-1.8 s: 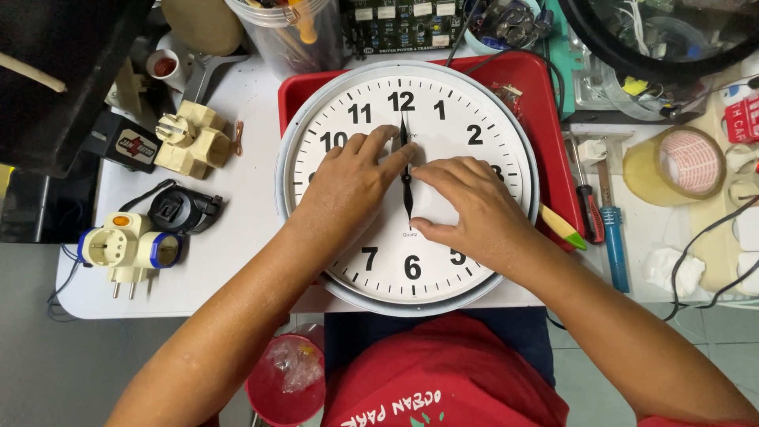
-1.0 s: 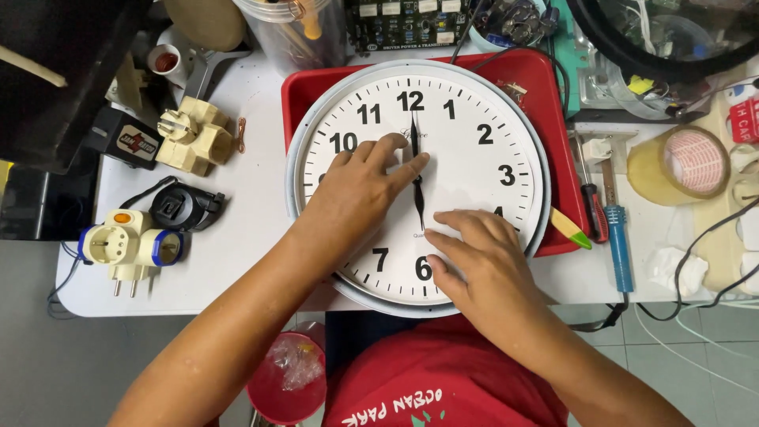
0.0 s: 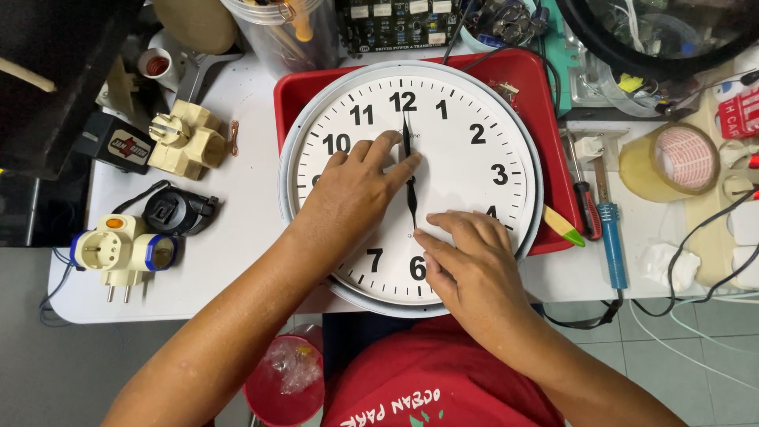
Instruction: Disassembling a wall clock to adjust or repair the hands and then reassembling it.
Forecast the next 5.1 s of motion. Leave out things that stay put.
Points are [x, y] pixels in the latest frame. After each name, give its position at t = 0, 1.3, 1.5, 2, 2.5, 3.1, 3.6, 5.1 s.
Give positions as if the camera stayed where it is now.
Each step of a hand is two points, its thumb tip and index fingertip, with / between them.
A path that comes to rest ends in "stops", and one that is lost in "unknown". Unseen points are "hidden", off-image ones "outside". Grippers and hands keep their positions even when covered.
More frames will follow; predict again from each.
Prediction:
thin red second hand: hidden [362, 152] [362, 152] [362, 152] [362, 152] [362, 152] [368, 150] [343, 133]
left hand: [371, 184]/[411, 165] [379, 201]/[398, 187] [379, 203]/[401, 187] [379, 203]/[401, 186] [379, 201]/[401, 185] [378, 203]/[401, 185] [354, 203]/[362, 178] [346, 198]/[332, 166]
right hand: [428, 254]/[416, 236] [432, 189]/[419, 184] [433, 191]/[419, 183] [433, 194]/[418, 185] [432, 196]/[418, 187] [431, 196]/[418, 187] [439, 150]/[421, 137] [438, 147]/[425, 141]

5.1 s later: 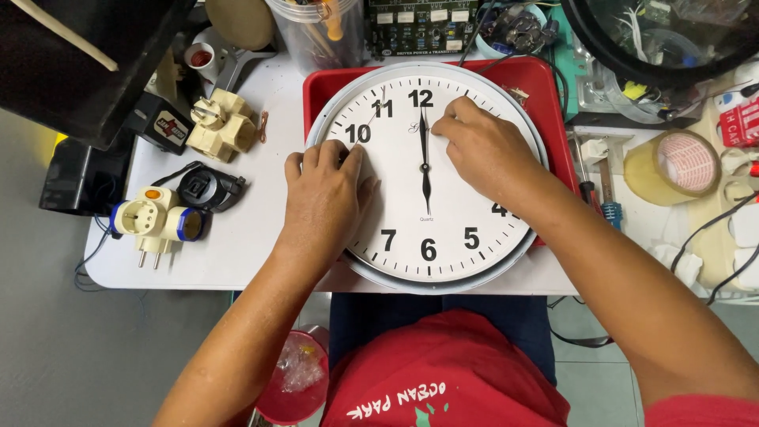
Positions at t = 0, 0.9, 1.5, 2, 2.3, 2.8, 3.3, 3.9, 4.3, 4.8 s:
long black minute hand: [423, 135] [425, 142] [440, 146] [444, 138] [438, 136] [417, 137] [395, 154] [416, 206] [438, 200] [438, 197]
left hand: [367, 183]/[355, 154] [368, 183]/[356, 154] [367, 183]/[355, 154] [385, 193]/[388, 168] [381, 201]/[394, 180] [353, 200]/[372, 180] [329, 166]/[347, 153] [324, 157]/[344, 149] [328, 160]/[349, 149] [352, 177]/[371, 165]
right hand: [455, 139]/[443, 134] [453, 140]/[423, 126] [465, 139]/[444, 137] [474, 138]/[463, 135] [469, 135]/[455, 130] [445, 132]/[427, 131] [421, 146]/[398, 150] [419, 223]/[407, 234] [465, 238]/[452, 248] [467, 237]/[441, 237]

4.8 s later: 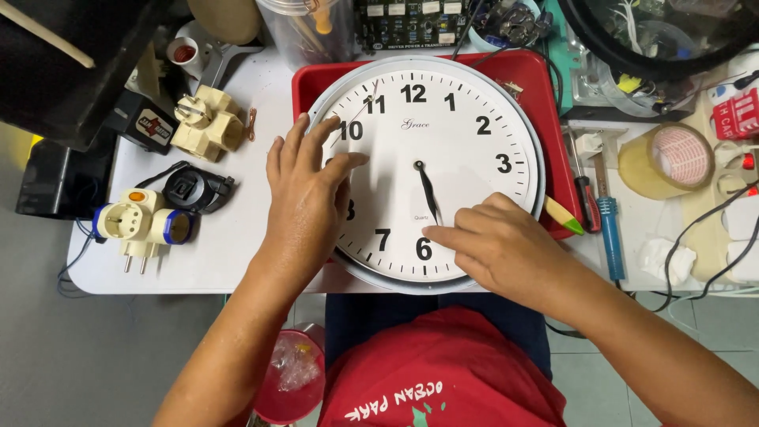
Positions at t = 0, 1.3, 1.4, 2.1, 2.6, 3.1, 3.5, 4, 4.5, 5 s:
long black minute hand: [429, 197] [434, 196] [433, 196] [450, 143] [423, 137] [421, 136] stops
left hand: [341, 177]/[360, 164] [292, 239]/[294, 213] [292, 239]/[295, 213] [293, 236]/[296, 211] [293, 236]/[301, 211] [294, 235]/[302, 212] [295, 236]/[303, 212] stops
right hand: [459, 238]/[432, 238] [482, 240]/[450, 227] [477, 242]/[446, 229] [493, 146]/[467, 138] [452, 117]/[426, 112] [462, 111]/[435, 106] [444, 120]/[419, 120] [447, 125]/[420, 123] [446, 128]/[419, 122] [442, 139]/[419, 137]

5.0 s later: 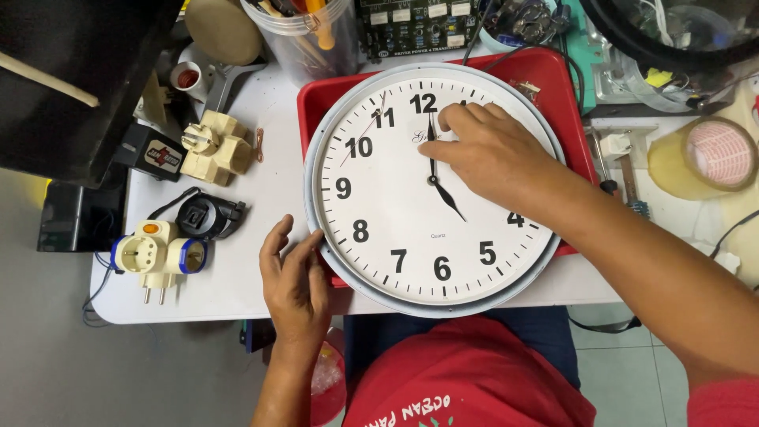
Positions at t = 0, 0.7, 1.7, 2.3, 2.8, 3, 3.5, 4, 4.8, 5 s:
long black minute hand: [432, 140] [464, 200] [451, 191] [448, 191] [447, 190] [462, 198] [453, 195] [448, 190] stops
left hand: [309, 257]/[321, 234] [308, 257]/[320, 234] [418, 176]/[425, 165] [418, 174]/[420, 161] [417, 174]/[419, 158] [416, 172]/[419, 157] [419, 171]/[420, 160] [418, 169]/[416, 156] stops
right hand: [455, 147]/[431, 146] [493, 201]/[477, 198] [449, 181]/[443, 188] [447, 182]/[443, 190] [446, 183]/[442, 189] [452, 175]/[441, 178] [455, 192]/[446, 191] [449, 185]/[446, 192] stops

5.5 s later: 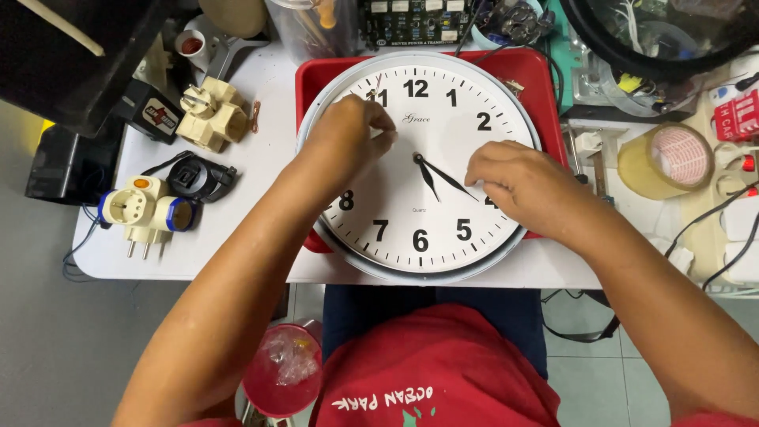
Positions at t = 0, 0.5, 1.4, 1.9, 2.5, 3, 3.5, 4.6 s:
long black minute hand: [448, 179] [447, 185] [439, 190] [431, 189] [395, 183] [412, 129] stops
left hand: [387, 147]/[390, 138] [325, 213]/[326, 202] [314, 234]/[315, 223] [300, 249]/[303, 232] [301, 245]/[302, 227] [299, 245]/[299, 226] [305, 232]/[305, 208] [381, 174]/[406, 147]
right hand: [486, 176]/[460, 181] [485, 182]/[463, 189] [481, 185]/[459, 197] [478, 201]/[451, 205] [418, 204]/[397, 201] [427, 124]/[402, 131] [451, 120]/[411, 112] [454, 114]/[432, 116]

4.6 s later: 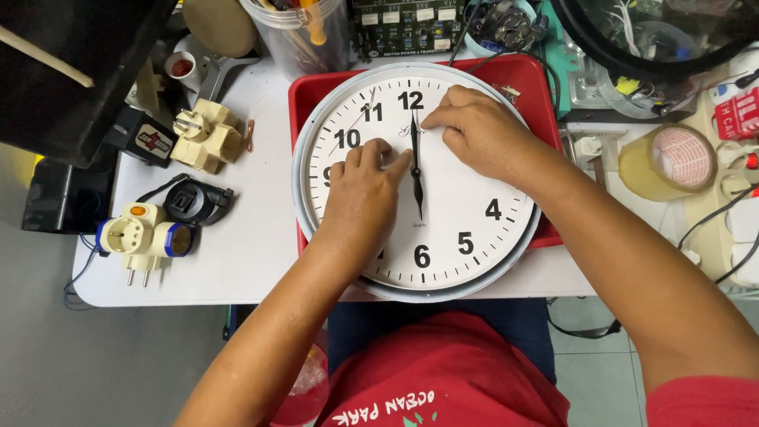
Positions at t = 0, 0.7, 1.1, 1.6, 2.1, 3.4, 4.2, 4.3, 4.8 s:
thin red second hand: [355, 121] [355, 121] [342, 139] [427, 61] [432, 116] [417, 134] [420, 203] [420, 206] [425, 225]
left hand: [381, 187]/[405, 159] [358, 193]/[383, 147] [296, 208]/[297, 168] [324, 189]/[326, 155] [401, 165]/[409, 147] [422, 130]/[419, 147] [425, 198]/[429, 192] [429, 202]/[431, 195] [436, 220]/[438, 215]
right hand: [452, 124]/[430, 127] [412, 103]/[396, 98] [379, 108]/[377, 111] [447, 99]/[446, 95] [454, 150]/[442, 131] [448, 162]/[437, 144] [453, 198]/[451, 190] [454, 201]/[450, 196] [457, 221]/[448, 220]

